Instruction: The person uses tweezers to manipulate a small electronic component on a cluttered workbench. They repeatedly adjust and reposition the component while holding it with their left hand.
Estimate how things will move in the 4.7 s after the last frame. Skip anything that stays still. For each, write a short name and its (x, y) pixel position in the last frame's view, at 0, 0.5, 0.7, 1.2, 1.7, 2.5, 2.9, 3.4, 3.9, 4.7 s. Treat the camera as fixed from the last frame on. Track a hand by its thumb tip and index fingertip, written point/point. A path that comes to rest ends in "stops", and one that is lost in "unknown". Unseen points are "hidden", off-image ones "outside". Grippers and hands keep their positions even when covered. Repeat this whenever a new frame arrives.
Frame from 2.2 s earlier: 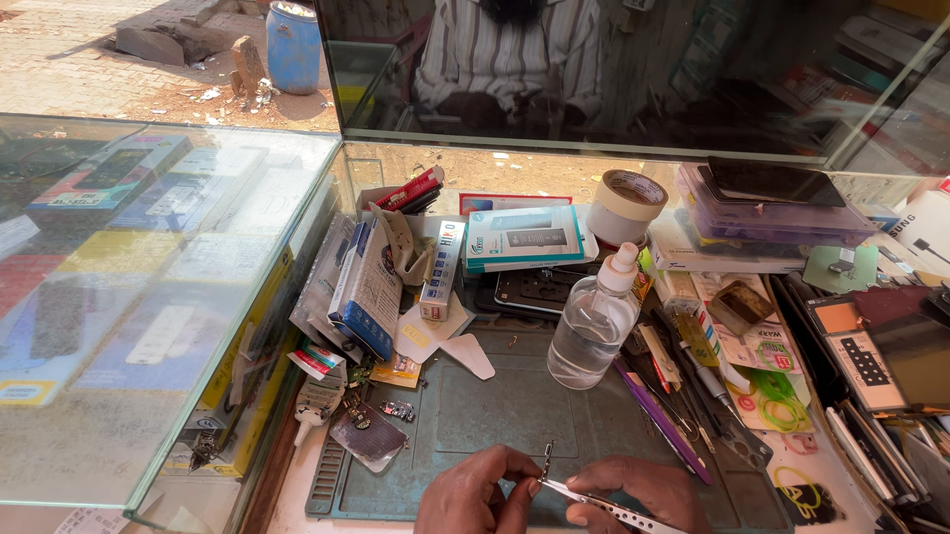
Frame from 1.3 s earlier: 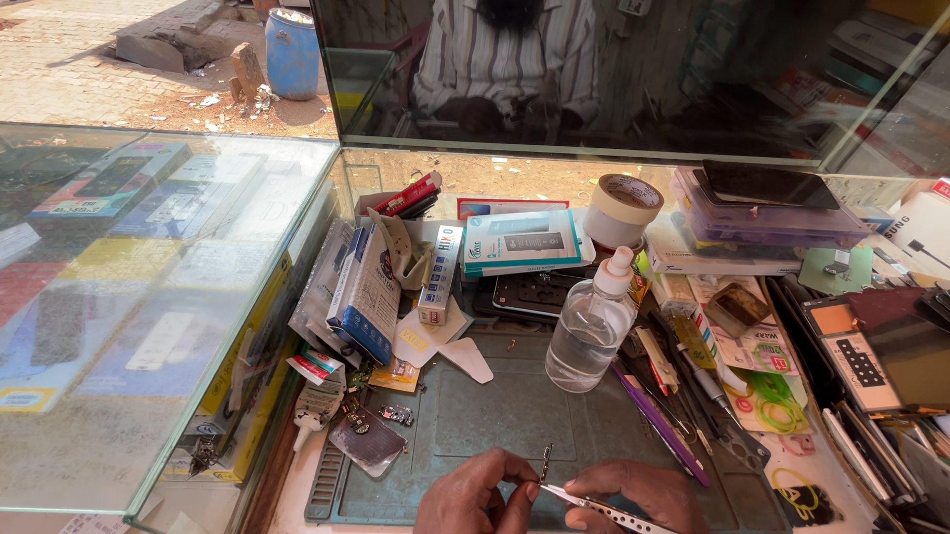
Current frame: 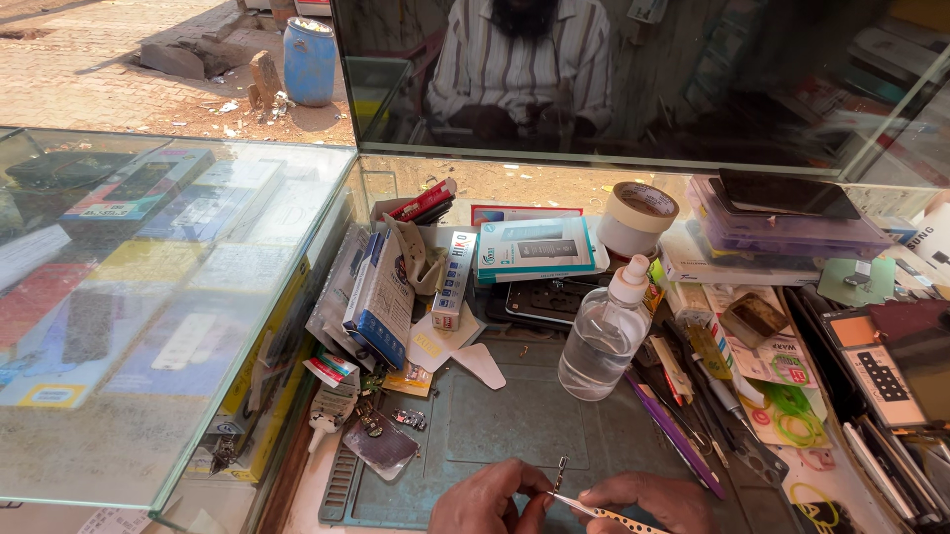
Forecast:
silver perforated tweezers: (620, 521) (617, 525) (628, 521) (626, 519) (619, 525) (661, 493) (667, 470) (670, 455) (648, 453) (645, 462)
small black circuit board: (560, 475) (553, 482) (565, 478) (560, 471) (550, 482) (524, 463) (522, 462) (532, 477) (529, 481) (475, 468)
left hand: (546, 506)/(537, 493) (537, 511)/(530, 500) (536, 512)/(529, 502) (531, 479)/(532, 448) (550, 489)/(548, 454) (532, 485)/(534, 458) (527, 479)/(536, 452) (534, 489)/(540, 473) (529, 484)/(537, 471) (492, 469)/(486, 450)
right hand: (598, 528)/(593, 499) (598, 532)/(593, 506) (610, 524)/(598, 502) (602, 526)/(593, 498) (593, 533)/(589, 505) (621, 489)/(623, 463) (628, 457)/(630, 442) (632, 459)/(652, 425) (611, 458)/(619, 436) (614, 466)/(617, 444)

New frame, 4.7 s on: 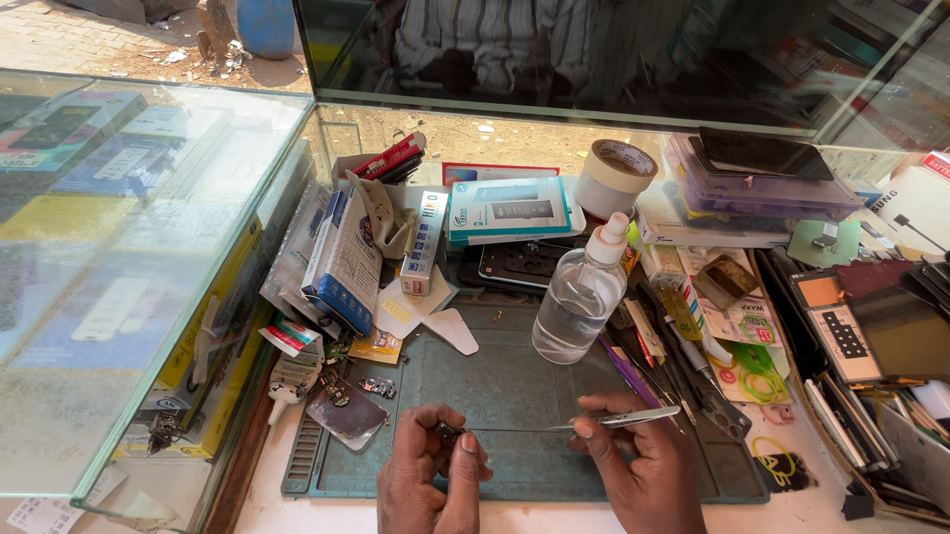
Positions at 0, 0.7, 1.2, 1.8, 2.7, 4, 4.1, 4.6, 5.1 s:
silver perforated tweezers: (615, 421) (619, 427) (615, 426) (622, 422) (605, 420) (594, 418) (596, 418) (580, 389) (590, 398)
small black circuit board: (447, 433) (447, 428) (457, 422) (482, 441) (486, 457) (552, 510) (551, 511) (561, 510) (575, 519)
left hand: (465, 433)/(458, 415) (469, 436)/(467, 421) (476, 432)/(472, 410) (501, 450)/(499, 437) (500, 469)/(501, 442) (535, 508)/(544, 501) (535, 510)/(544, 503) (547, 510)/(549, 503) (561, 516)/(557, 509)
right hand: (584, 426)/(588, 405) (587, 433)/(590, 420) (585, 428)/(594, 412) (590, 424)/(597, 409) (597, 417)/(590, 408) (583, 430)/(584, 407) (585, 430)/(589, 405) (567, 402)/(574, 383) (575, 411)/(585, 392)

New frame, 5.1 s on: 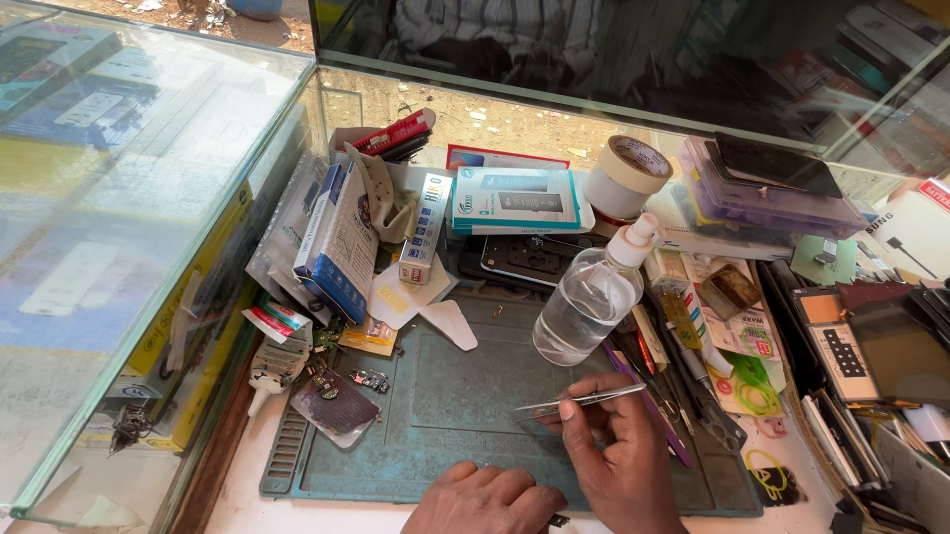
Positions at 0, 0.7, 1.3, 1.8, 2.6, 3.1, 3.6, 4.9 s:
silver perforated tweezers: (580, 399) (608, 423) (581, 440) (578, 445) (564, 455) (563, 458) (573, 451) (584, 397)
small black circuit board: (557, 521) (497, 439) (498, 441) (493, 428) (484, 424) (486, 422) (497, 420) (515, 415)
left hand: (544, 517)/(540, 509) (495, 454)/(500, 408) (496, 455)/(492, 383) (491, 441)/(478, 404) (486, 432)/(469, 426) (484, 431)/(472, 417) (490, 439)/(483, 411) (500, 439)/(498, 400)
right hand: (565, 412)/(575, 393) (609, 423)/(617, 405) (577, 448)/(588, 431) (566, 450)/(584, 433) (552, 458)/(569, 437) (547, 460)/(565, 442) (552, 446)/(565, 431) (569, 402)/(573, 387)

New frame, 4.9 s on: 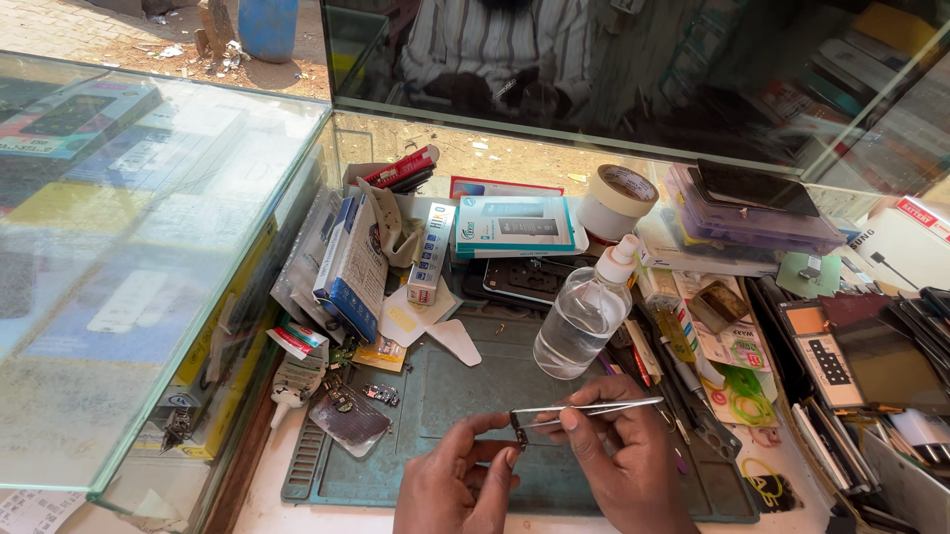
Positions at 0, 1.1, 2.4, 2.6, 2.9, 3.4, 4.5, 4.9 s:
silver perforated tweezers: (586, 411) (583, 394) (580, 396) (579, 397) (577, 398) (577, 406) (605, 418) (602, 419)
small black circuit board: (520, 430) (537, 441) (535, 438) (534, 437) (534, 438) stops
left hand: (506, 453)/(503, 416) (486, 458)/(488, 442) (491, 463)/(490, 446) (493, 464)/(492, 443) (502, 458)/(494, 435) (515, 443)/(505, 428) (521, 438)/(512, 422) (521, 441)/(518, 427)
right hand: (572, 416)/(575, 402) (570, 403)/(577, 368) (567, 407)/(571, 378) (565, 407)/(569, 380) (563, 412)/(568, 387) (562, 420)/(566, 397) (591, 423)/(591, 407) (597, 424)/(595, 412)

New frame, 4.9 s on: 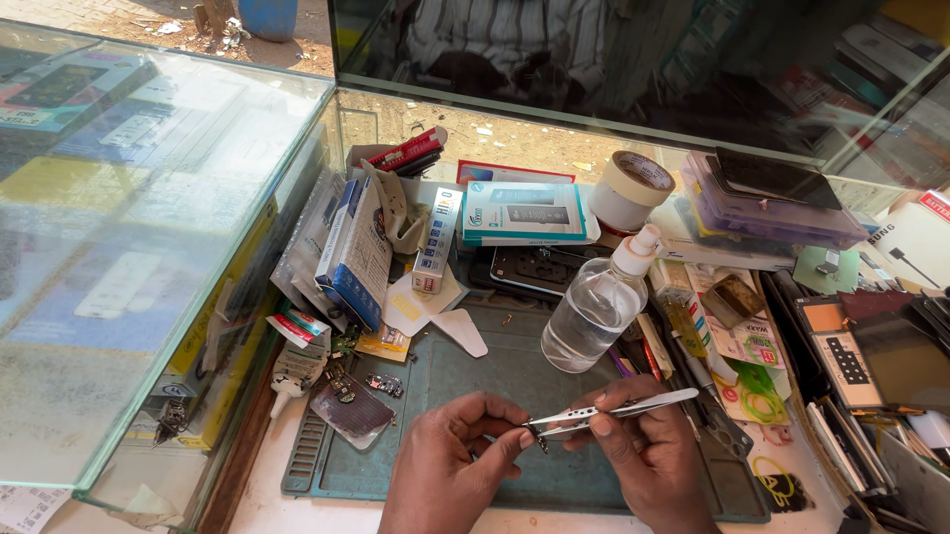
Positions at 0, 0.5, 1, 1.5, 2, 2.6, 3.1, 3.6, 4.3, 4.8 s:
silver perforated tweezers: (609, 412) (597, 424) (597, 400) (586, 403) (597, 410) (600, 398) (604, 399) (608, 400) (585, 434) (574, 444)
small black circuit board: (539, 438) (529, 445) (541, 427) (539, 428) (547, 417) (552, 412) (554, 402) (556, 401) (520, 447) (510, 456)
left hand: (526, 434)/(523, 419) (516, 441)/(512, 437) (489, 424)/(485, 386) (470, 427)/(473, 415) (470, 426)/(473, 417) (489, 442)/(479, 427) (517, 481)/(487, 404) (528, 479)/(491, 412) (500, 469)/(496, 414) (506, 468)/(501, 440)
right hand: (603, 418)/(601, 405) (581, 431)/(577, 417) (580, 414)/(584, 391) (562, 419)/(568, 393) (569, 415)/(576, 394) (577, 412)/(582, 384) (580, 405)/(579, 383) (584, 402)/(582, 383) (566, 447)/(558, 429) (557, 459)/(548, 439)

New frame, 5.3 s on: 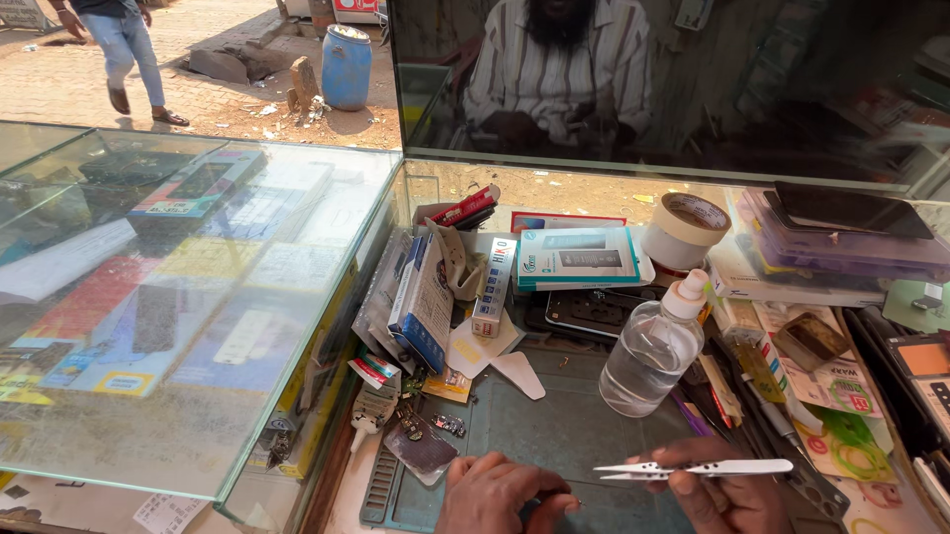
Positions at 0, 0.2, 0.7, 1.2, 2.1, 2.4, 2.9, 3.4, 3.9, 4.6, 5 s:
silver perforated tweezers: (690, 470) (681, 467) (666, 470) (661, 474) (634, 503) (679, 490) (698, 482) (694, 488) (682, 496) (688, 472) (675, 483)
right hand: (675, 473)/(663, 459) (659, 465)/(655, 450) (629, 465)/(637, 441) (622, 468)/(634, 449) (622, 496)/(635, 476) (662, 479)/(657, 455) (662, 464)/(670, 444) (645, 474)/(663, 445) (664, 489)/(642, 463) (676, 467)/(654, 441) (637, 466)/(648, 444)

